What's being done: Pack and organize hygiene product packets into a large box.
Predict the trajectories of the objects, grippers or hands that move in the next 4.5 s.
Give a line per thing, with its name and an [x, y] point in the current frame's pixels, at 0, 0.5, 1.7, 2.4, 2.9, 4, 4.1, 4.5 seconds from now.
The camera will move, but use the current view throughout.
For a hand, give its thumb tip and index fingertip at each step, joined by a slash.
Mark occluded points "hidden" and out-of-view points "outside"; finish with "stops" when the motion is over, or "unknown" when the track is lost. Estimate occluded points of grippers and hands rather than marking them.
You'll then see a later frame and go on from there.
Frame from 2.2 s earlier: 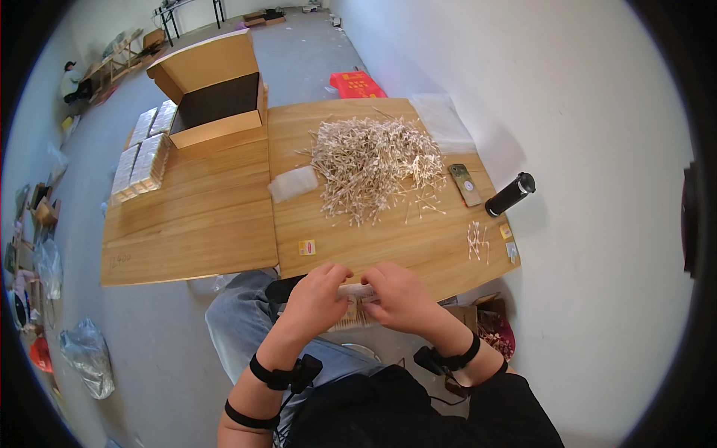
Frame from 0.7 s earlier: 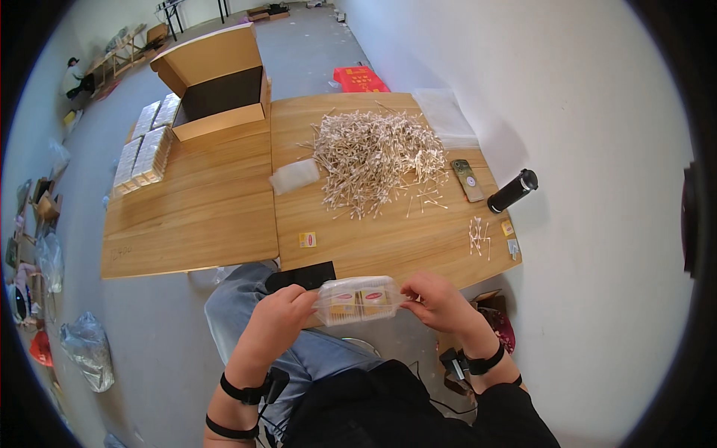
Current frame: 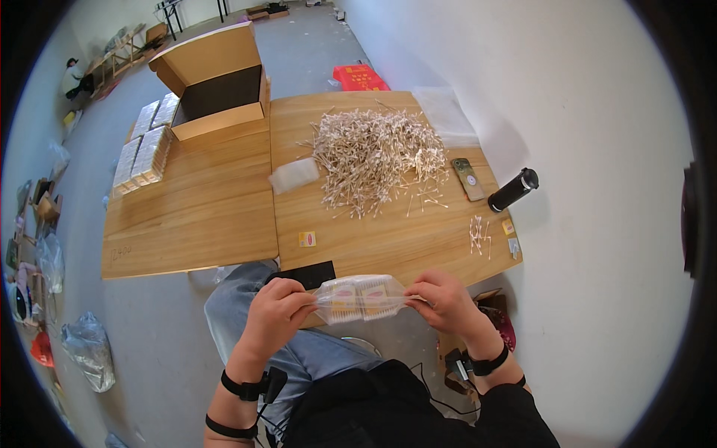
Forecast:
left hand: [314, 306]/[310, 299] [312, 306]/[308, 300] [309, 307]/[307, 300] [309, 307]/[307, 302] [320, 306]/[317, 302] [340, 305]/[336, 299] stops
right hand: [411, 301]/[413, 295] [410, 301]/[412, 296] [412, 298]/[414, 294] [404, 300]/[407, 296] [394, 300]/[400, 295] [387, 301]/[394, 296] stops

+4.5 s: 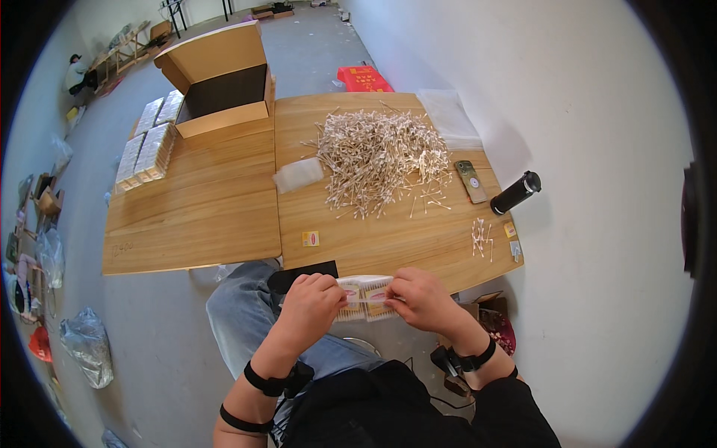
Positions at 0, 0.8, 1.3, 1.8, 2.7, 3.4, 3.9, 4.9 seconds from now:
left hand: [345, 303]/[340, 299] [354, 303]/[350, 301] [352, 304]/[350, 301] [355, 303]/[354, 298] [352, 308]/[349, 305] [324, 309]/[323, 305] [308, 310]/[306, 306] [305, 307]/[301, 305]
right hand: [389, 302]/[394, 297] [378, 302]/[385, 298] [372, 303]/[377, 297] [370, 303]/[372, 298] [386, 306]/[388, 300] [404, 304]/[407, 297] [411, 302]/[417, 296] [333, 311]/[337, 304]

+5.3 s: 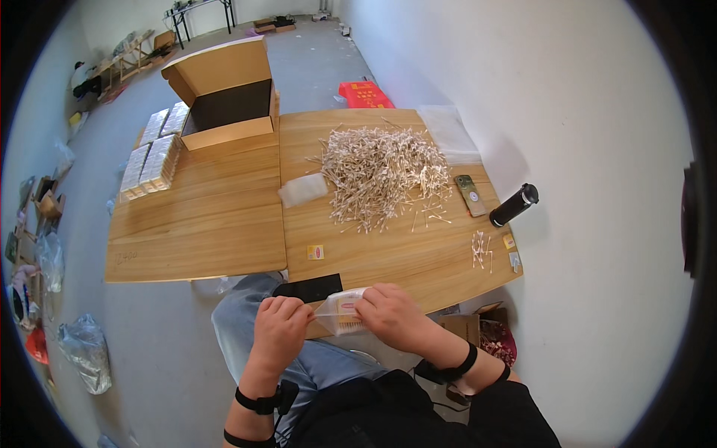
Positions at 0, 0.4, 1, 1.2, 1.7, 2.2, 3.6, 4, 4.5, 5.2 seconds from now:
clear plastic bag of cotton swab packets: [357, 310] [360, 311] [364, 312] [363, 312] [364, 309] [359, 304] [383, 284] [381, 286] [379, 282] [376, 283]
left hand: [313, 317]/[309, 315] [309, 318]/[307, 315] [312, 318]/[309, 316] [310, 320]/[309, 315] [354, 318]/[352, 313] [333, 309]/[325, 296] [349, 292]/[348, 274] [376, 290]/[370, 265] [372, 283]/[364, 258] [365, 284]/[360, 262]
right hand: [360, 318]/[366, 310] [393, 312]/[398, 307] unknown

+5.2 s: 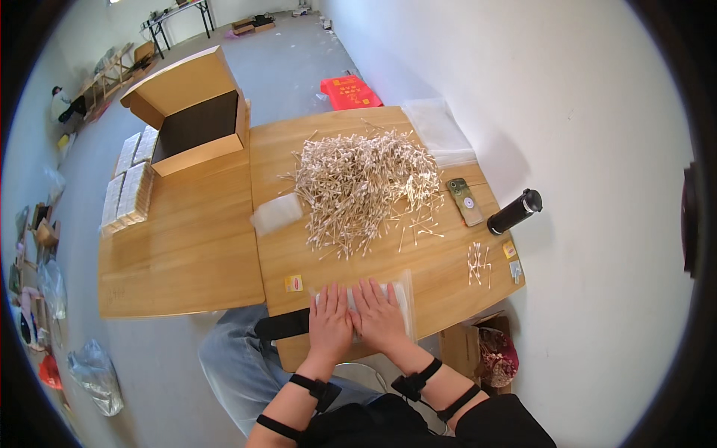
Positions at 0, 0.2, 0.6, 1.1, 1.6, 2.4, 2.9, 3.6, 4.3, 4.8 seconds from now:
clear plastic bag of cotton swab packets: [360, 311] [358, 313] [357, 314] [352, 317] [350, 318] [352, 315] [352, 316] [349, 313] [360, 338] [347, 326]
left hand: [348, 312]/[341, 289] [342, 311]/[331, 286] [325, 311]/[313, 296] [317, 313]/[303, 296] [313, 310]/[307, 293] [353, 317]/[344, 294] [348, 316]/[340, 293] [302, 310]/[312, 300] [304, 320]/[309, 307] [312, 317]/[307, 303]
right hand: [353, 312]/[357, 288] [371, 304]/[380, 275] [390, 299]/[394, 277] [387, 298]/[386, 277] [384, 299]/[385, 277] [359, 314]/[362, 287] [357, 313]/[363, 285] [394, 292]/[387, 282] [401, 306]/[389, 295] [376, 308]/[386, 282]

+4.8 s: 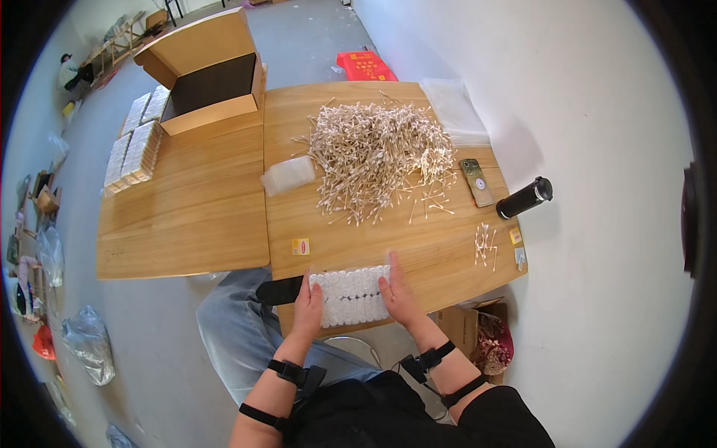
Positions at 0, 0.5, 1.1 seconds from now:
right hand: [381, 279]/[393, 253] [386, 272]/[386, 254] [388, 272]/[391, 277]

